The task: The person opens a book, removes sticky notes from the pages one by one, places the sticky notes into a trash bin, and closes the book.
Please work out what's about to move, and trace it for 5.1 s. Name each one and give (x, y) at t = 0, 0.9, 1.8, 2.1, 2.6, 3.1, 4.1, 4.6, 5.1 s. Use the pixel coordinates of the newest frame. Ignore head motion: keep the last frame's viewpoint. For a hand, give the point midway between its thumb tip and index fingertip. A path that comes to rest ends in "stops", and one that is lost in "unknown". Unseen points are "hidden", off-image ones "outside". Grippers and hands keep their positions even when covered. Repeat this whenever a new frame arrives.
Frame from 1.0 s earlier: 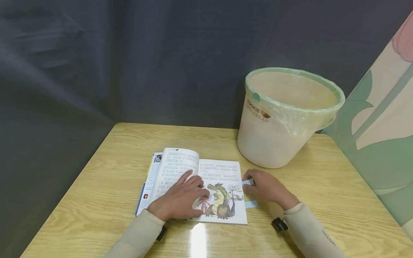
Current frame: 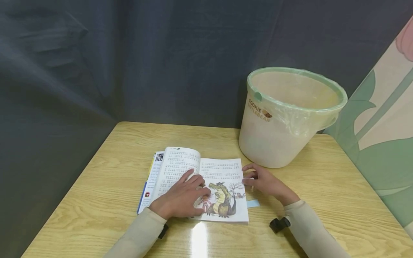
left hand: (212, 203) (212, 203) (228, 194) (227, 201) (211, 190) (191, 180) (206, 186) (209, 191) (211, 193)
right hand: (248, 175) (246, 176) (234, 182) (230, 186) (231, 196) (235, 196) (243, 191) (242, 191) (235, 194)

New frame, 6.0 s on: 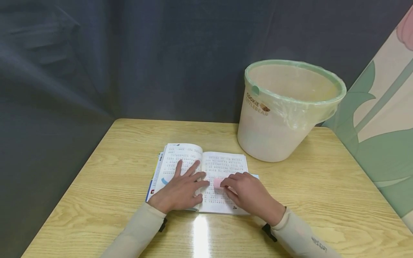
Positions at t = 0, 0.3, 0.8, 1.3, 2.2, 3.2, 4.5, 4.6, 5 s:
pink square sticky note: (220, 185) (221, 184) (222, 183) (225, 180) (233, 178) (239, 175) (243, 165) (243, 163) (246, 159)
right hand: (227, 189) (230, 186) (232, 184) (235, 181) (244, 176) (253, 171) (257, 162) (258, 161) (265, 156)

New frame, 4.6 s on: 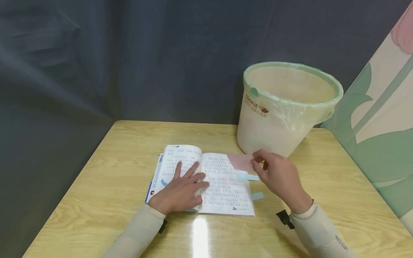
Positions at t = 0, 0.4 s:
pink square sticky note: (242, 163) (247, 154)

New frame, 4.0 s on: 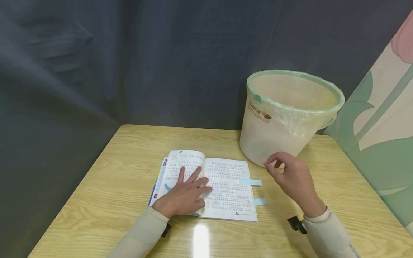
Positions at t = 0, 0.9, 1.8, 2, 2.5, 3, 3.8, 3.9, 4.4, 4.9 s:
light blue sticky tab: (250, 183) (251, 182) (247, 182) (246, 182) (244, 185) (246, 188) (252, 157) (257, 153) (277, 128) (308, 95)
right hand: (272, 165) (263, 183) (257, 182) (255, 184) (255, 194) (257, 186) (269, 166) (273, 161) (300, 134) (338, 104)

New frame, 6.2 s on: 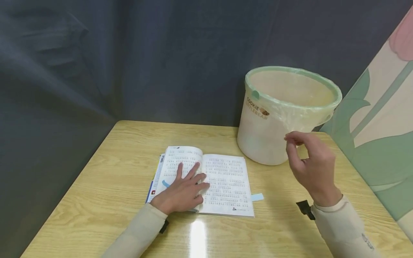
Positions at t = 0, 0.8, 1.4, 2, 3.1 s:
right hand: (292, 140) (256, 196) (259, 200) (263, 197) (257, 199)

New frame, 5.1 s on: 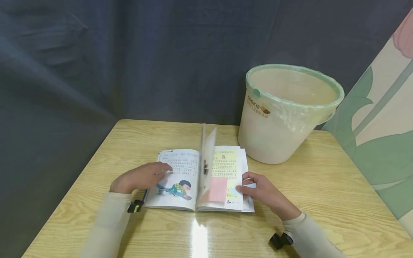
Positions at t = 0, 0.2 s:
left hand: (173, 172) (149, 155)

